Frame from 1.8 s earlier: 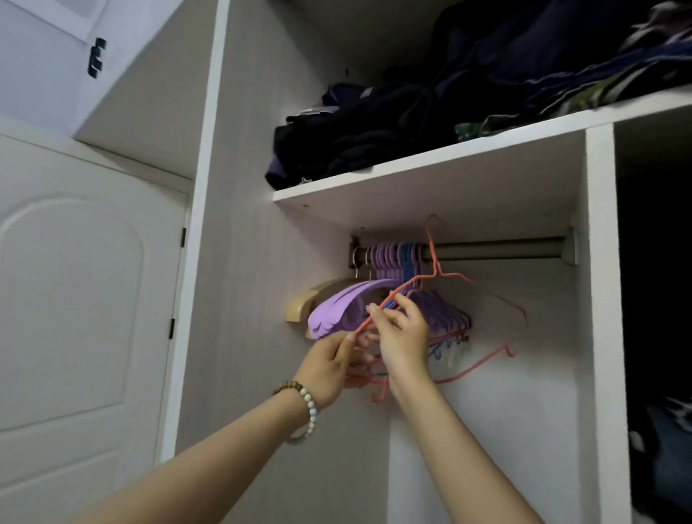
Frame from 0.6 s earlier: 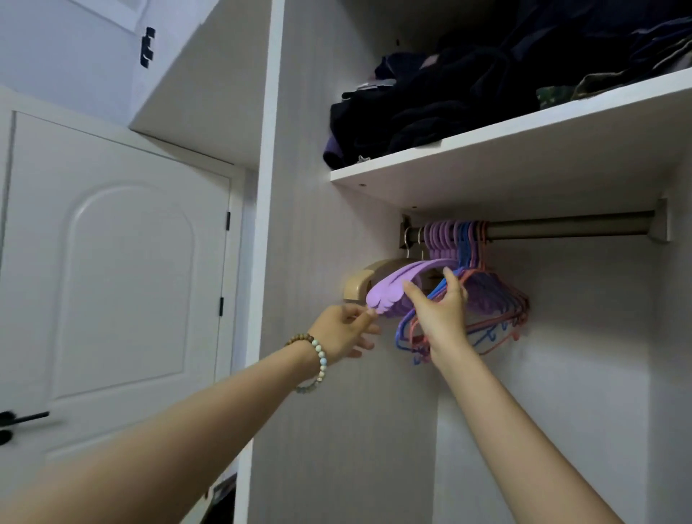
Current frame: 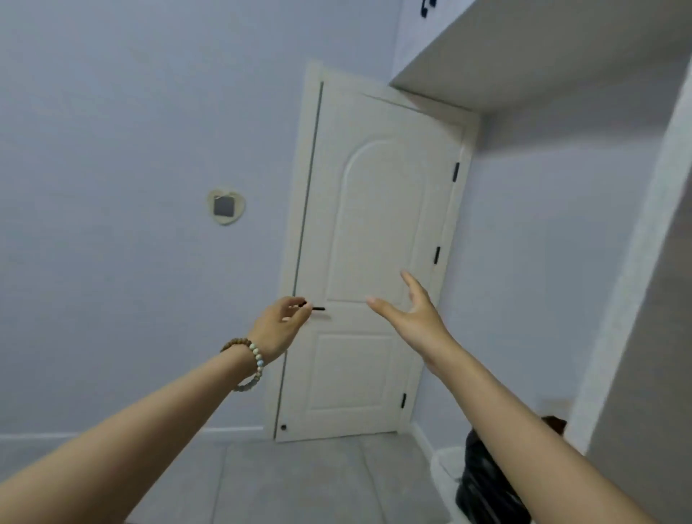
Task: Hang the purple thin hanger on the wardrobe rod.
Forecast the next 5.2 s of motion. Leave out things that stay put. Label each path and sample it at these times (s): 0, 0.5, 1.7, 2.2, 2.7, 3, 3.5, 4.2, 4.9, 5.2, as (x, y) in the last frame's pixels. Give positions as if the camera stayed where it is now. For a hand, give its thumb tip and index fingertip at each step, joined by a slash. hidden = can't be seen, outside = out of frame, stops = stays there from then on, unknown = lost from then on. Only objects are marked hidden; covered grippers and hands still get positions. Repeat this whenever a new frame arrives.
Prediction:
purple thin hanger: hidden hidden outside outside (101, 506) (226, 452) outside outside outside outside
left hand: (309, 303)/(305, 297) outside outside outside outside (161, 444)/(149, 474) (494, 320)/(486, 360) outside outside outside
right hand: (368, 293)/(401, 265) (45, 515)/(101, 465) outside outside outside (187, 436)/(181, 439) (531, 335)/(520, 337) outside outside outside

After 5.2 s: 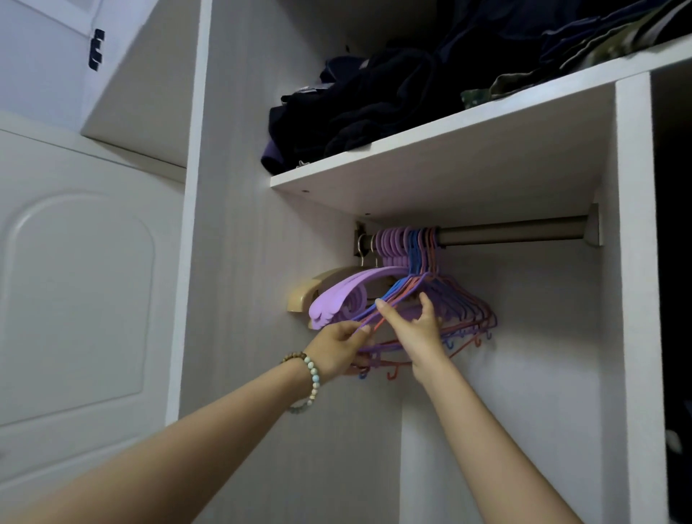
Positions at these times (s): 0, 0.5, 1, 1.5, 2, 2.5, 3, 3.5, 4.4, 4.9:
purple thin hanger: (435, 313) (421, 319) stops
purple thin hanger: hidden hidden hidden hidden hidden hidden hidden hidden outside (378, 362)
left hand: (369, 325)/(375, 331) (124, 316)/(149, 319) outside unknown
right hand: (374, 302)/(419, 290) (193, 285)/(262, 254) outside unknown

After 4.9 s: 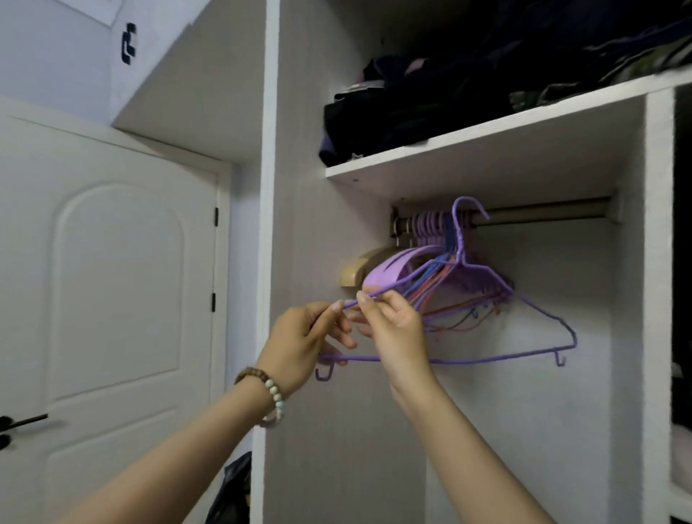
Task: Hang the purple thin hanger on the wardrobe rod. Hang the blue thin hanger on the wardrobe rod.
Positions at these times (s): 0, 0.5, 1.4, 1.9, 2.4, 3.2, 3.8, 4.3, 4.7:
purple thin hanger: (460, 313) (514, 263) (476, 283) (476, 283) hidden hidden hidden hidden hidden
left hand: (339, 301)/(348, 332) (437, 275)/(449, 293) (392, 286)/(403, 292) (150, 306)/(162, 297) outside unknown
right hand: (357, 294)/(360, 291) (448, 268)/(465, 251) (428, 284)/(449, 267) (220, 297)/(254, 269) outside unknown

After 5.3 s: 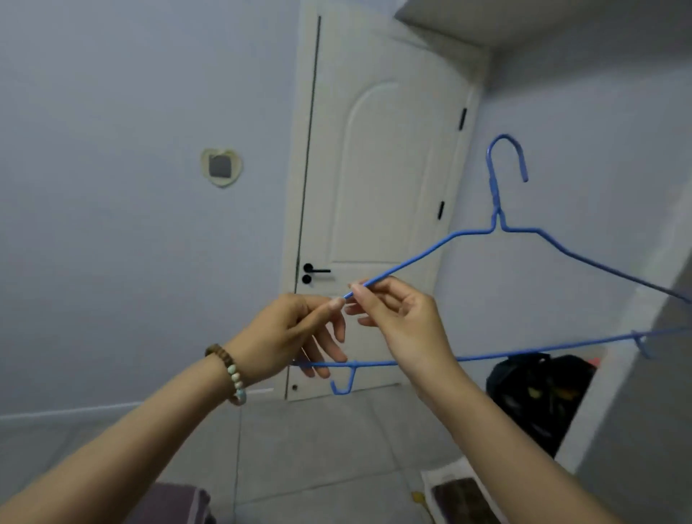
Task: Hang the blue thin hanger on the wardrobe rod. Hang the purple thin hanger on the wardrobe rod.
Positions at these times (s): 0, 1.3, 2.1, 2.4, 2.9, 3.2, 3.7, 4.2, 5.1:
blue thin hanger: (497, 286) outside outside outside outside hidden hidden hidden hidden
left hand: (342, 298)/(343, 336) outside outside outside outside outside outside/(665, 173) (174, 353)/(145, 325) outside
right hand: (353, 286)/(347, 288) outside outside outside outside outside outside (246, 321)/(279, 287) outside

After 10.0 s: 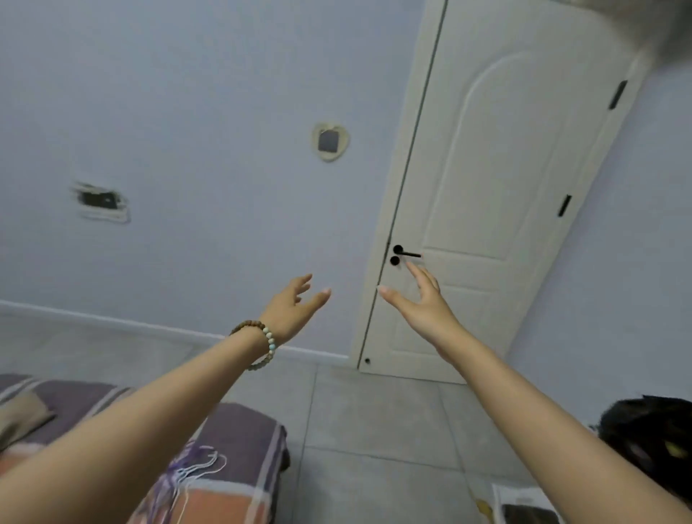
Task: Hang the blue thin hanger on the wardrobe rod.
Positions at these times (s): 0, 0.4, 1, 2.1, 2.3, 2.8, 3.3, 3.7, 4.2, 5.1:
blue thin hanger: hidden outside outside (166, 467) (227, 431) (564, 412) hidden hidden hidden hidden
left hand: (328, 287)/(312, 271) (121, 439)/(105, 428) outside outside (161, 459)/(179, 474) (390, 310)/(389, 353) outside unknown
right hand: (380, 283)/(407, 258) (187, 420)/(222, 388) outside outside (170, 468)/(179, 459) (407, 320)/(423, 329) outside unknown

